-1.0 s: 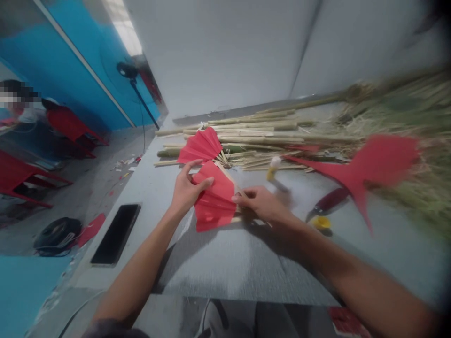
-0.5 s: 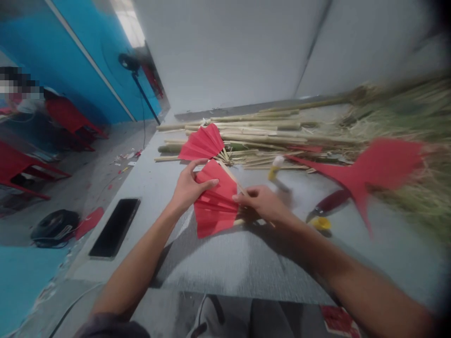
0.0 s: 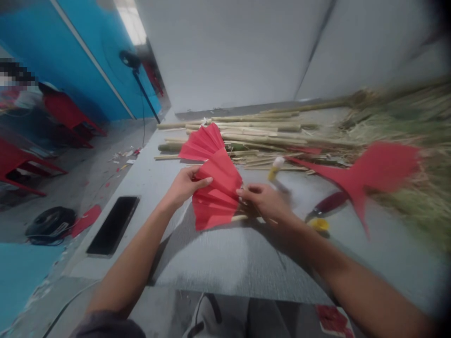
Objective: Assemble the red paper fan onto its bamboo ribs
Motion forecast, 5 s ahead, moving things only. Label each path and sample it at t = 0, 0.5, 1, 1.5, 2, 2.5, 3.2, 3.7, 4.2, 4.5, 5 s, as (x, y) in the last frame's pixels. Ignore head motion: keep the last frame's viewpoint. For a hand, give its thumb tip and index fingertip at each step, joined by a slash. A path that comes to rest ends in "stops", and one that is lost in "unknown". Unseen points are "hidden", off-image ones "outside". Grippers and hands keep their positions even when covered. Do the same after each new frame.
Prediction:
red paper fan with bamboo ribs: (221, 193) (217, 200) (216, 202) (216, 201) (216, 202) (217, 204) (217, 210) stops
left hand: (214, 179)/(211, 178) (215, 178)/(208, 182) (212, 182)/(205, 185) (213, 176)/(209, 181) (213, 176)/(209, 182) (212, 177)/(210, 180) (206, 189)/(207, 186) (208, 190)/(212, 190) (207, 191)/(211, 190) (210, 192)/(205, 180) (216, 184)/(203, 183)
right hand: (235, 191)/(242, 198) (232, 195)/(237, 203) (232, 195)/(235, 198) (236, 189)/(237, 195) (236, 191)/(237, 196) (235, 191)/(237, 196) (235, 192)/(239, 194) (231, 198)/(238, 201) (235, 191)/(237, 193) (233, 198)/(235, 200) (233, 201)/(235, 202)

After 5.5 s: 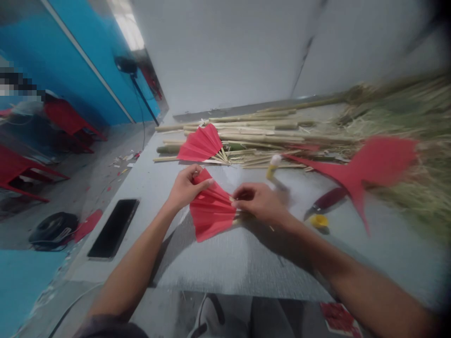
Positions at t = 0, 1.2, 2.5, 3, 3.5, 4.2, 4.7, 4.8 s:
red paper fan with bamboo ribs: (216, 207) (224, 217) (226, 217) (227, 198) (225, 200) (228, 194) stops
left hand: (213, 180)/(202, 179) (227, 199)/(224, 175) (226, 191)/(224, 172) (221, 186)/(219, 183) (220, 188)/(218, 175) (219, 190)/(221, 179) (220, 192)/(221, 170) (221, 191)/(220, 169)
right hand: (233, 204)/(233, 200) (229, 199)/(232, 207) (231, 199)/(235, 207) (236, 185)/(238, 194) (233, 189)/(235, 190) (235, 186)/(237, 188) (232, 191)/(234, 194) (232, 192)/(235, 194)

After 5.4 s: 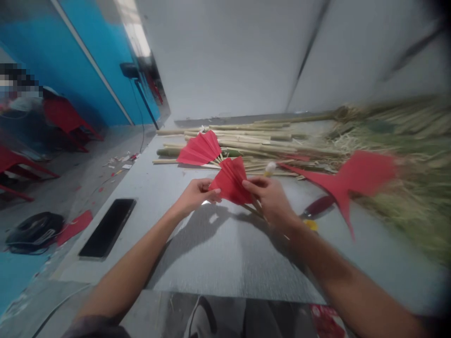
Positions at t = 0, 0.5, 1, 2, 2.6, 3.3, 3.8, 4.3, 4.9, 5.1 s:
red paper fan with bamboo ribs: (234, 184) (225, 183) (222, 183) (220, 181) (220, 189) (212, 184) (212, 174) (203, 192) (208, 182) (218, 170)
left hand: (223, 191)/(223, 189) (227, 190)/(228, 187) (227, 186)/(224, 196) (234, 185)/(227, 191) (220, 177)/(223, 195) (207, 168)/(207, 180) (205, 170)/(204, 173) (195, 172)/(195, 172) (181, 161)/(193, 161) (206, 179)/(207, 175)
right hand: (241, 182)/(243, 184) (233, 189)/(234, 188) (228, 193)/(227, 193) (231, 192)/(229, 195) (230, 199)/(227, 203) (227, 206)/(224, 199) (230, 195)/(229, 194) (229, 209)/(228, 207) (230, 200)/(231, 200) (234, 188)/(235, 190)

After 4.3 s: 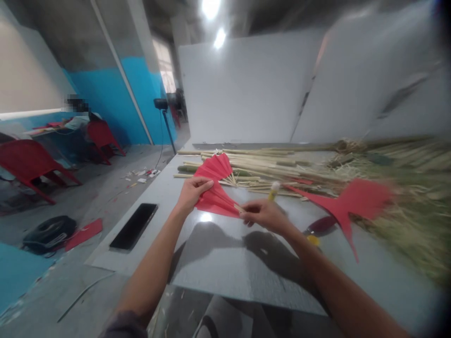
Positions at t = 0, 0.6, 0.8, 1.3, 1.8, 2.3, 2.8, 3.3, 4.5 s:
red paper fan with bamboo ribs: (219, 200) (223, 192) (232, 183) (236, 179) (240, 176) (234, 177) (242, 170) (241, 173) (256, 180)
left hand: (214, 183)/(213, 184) (204, 173)/(212, 174) (222, 188)/(223, 186) (229, 192)/(227, 191) (229, 189)/(228, 189) (241, 196)/(235, 186) (245, 188)/(236, 186) (242, 192)/(233, 187) (252, 200)/(252, 199)
right hand: (240, 215)/(239, 215) (241, 208)/(242, 209) (245, 198)/(245, 202) (254, 191)/(254, 190) (260, 185)/(263, 185) (253, 190)/(256, 189) (254, 190)/(256, 190) (257, 187)/(255, 192) (266, 191)/(269, 192)

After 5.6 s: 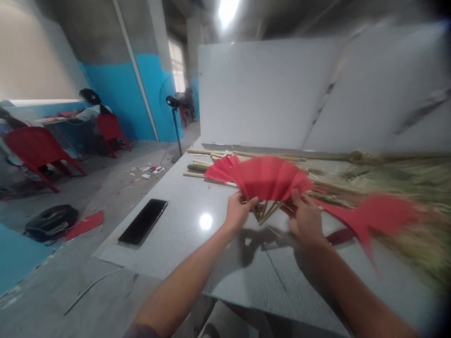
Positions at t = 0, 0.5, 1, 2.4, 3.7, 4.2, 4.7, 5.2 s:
red paper fan with bamboo ribs: (269, 183) (265, 181) (264, 179) (255, 181) (253, 180) (260, 181) stops
left hand: (262, 197)/(257, 197) (260, 196)/(253, 196) (259, 195)/(252, 195) (269, 208)/(262, 202) (266, 205)/(260, 200) (273, 212)/(266, 205) (274, 210)/(265, 205) (271, 207)/(263, 202)
right hand: (293, 188)/(295, 199) (291, 188)/(291, 194) (287, 189)/(288, 192) (284, 189)/(284, 194) (283, 189)/(283, 192) (286, 188)/(289, 185) (283, 190)/(286, 186) (280, 192)/(281, 192)

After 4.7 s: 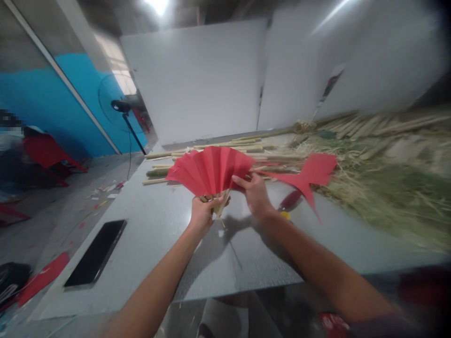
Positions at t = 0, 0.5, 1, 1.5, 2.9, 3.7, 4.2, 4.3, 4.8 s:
red paper fan with bamboo ribs: (212, 174) (210, 173) (210, 174) (208, 177) (208, 178) (193, 170) (206, 161) (206, 160) (202, 162)
left hand: (228, 198)/(223, 194) (225, 195)/(221, 192) (225, 195)/(222, 193) (221, 191)/(218, 191) (221, 192)/(214, 187) (200, 181)/(198, 181) (201, 182)/(198, 180) (202, 182)/(200, 181) (201, 182)/(199, 183)
right hand: (233, 176)/(237, 171) (230, 179)/(234, 178) (230, 178)/(236, 173) (225, 183)/(229, 178) (223, 184)/(234, 172) (212, 195)/(208, 204) (218, 188)/(218, 191) (218, 188)/(219, 189) (220, 186)/(220, 187)

